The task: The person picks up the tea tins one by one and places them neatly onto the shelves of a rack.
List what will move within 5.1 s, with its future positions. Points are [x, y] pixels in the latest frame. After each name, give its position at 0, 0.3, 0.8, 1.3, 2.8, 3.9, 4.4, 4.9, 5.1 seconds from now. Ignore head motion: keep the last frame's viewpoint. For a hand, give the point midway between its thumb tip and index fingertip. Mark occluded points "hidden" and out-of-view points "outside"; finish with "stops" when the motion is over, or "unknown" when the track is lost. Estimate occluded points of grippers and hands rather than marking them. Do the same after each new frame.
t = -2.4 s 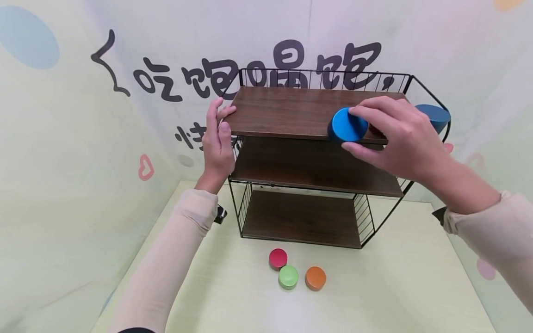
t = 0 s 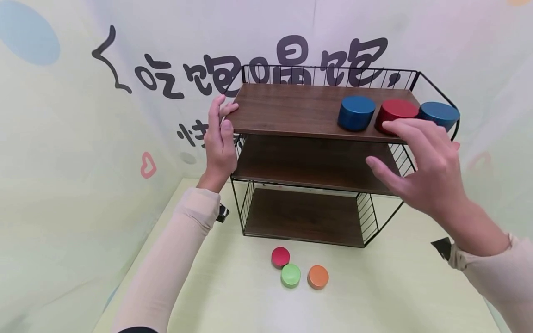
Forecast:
right hand: [369, 144] [362, 167] [339, 204] [325, 229] [312, 266] [309, 276] stops

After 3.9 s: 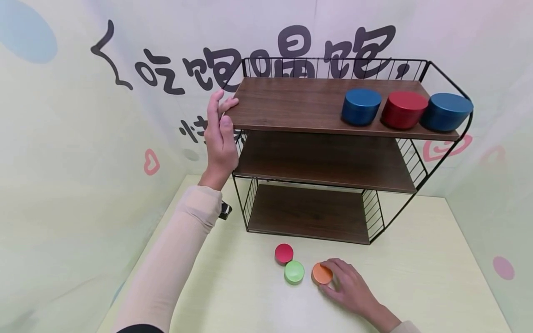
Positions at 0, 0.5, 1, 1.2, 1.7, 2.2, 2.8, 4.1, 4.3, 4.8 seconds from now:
orange round tea tin: [322, 274] [322, 274] [322, 273] [323, 272] [321, 270] [321, 269] [321, 266] [322, 238] [319, 231] [312, 208]
right hand: [313, 274] [313, 274] [313, 274] [314, 273] [312, 272] [312, 268] [312, 266] [313, 240] [309, 234] [303, 213]

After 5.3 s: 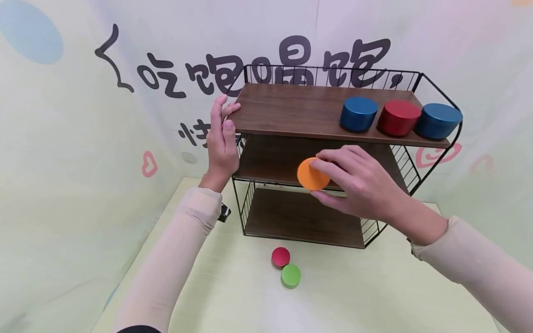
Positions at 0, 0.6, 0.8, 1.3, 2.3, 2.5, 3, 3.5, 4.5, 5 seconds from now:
orange round tea tin: [314, 174] [319, 136] [321, 125] [322, 113] stops
right hand: [305, 181] [310, 142] [310, 129] [313, 115] [314, 109] [320, 110] [334, 137] [329, 172] [303, 230] [294, 248]

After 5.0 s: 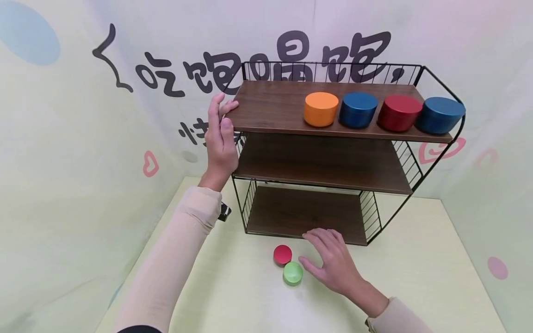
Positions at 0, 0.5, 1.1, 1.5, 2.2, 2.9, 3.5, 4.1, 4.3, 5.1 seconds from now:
green round tea tin: [292, 273] [292, 273] [292, 274] [292, 274] [293, 274] [294, 278] [292, 282] [292, 277] [292, 273] [292, 252]
right hand: [294, 246] [287, 263] [283, 276] [283, 276] [283, 274] [285, 278] [284, 282] [284, 277] [283, 274] [285, 255]

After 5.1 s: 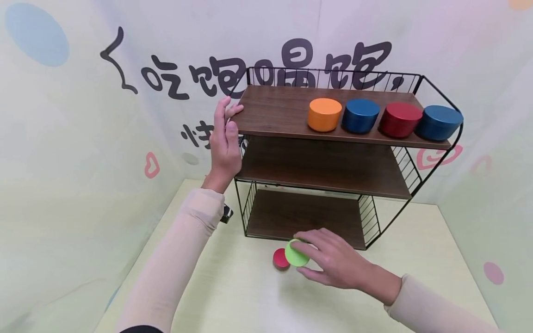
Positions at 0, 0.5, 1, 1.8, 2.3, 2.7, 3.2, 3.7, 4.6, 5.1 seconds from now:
green round tea tin: [297, 253] [303, 222] [307, 194] [300, 145] [291, 127] [285, 118] [280, 115] [282, 113] stops
right hand: [287, 257] [293, 228] [296, 200] [290, 152] [281, 136] [275, 124] [275, 116] [277, 117] [283, 124] [285, 175]

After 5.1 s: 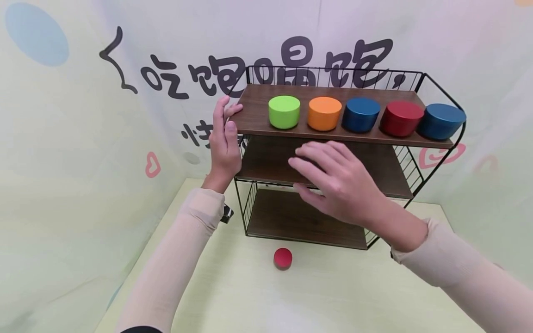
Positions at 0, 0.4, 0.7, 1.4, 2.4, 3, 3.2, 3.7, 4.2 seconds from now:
right hand: [285, 175] [284, 210] [282, 226] [282, 249] [276, 259] stops

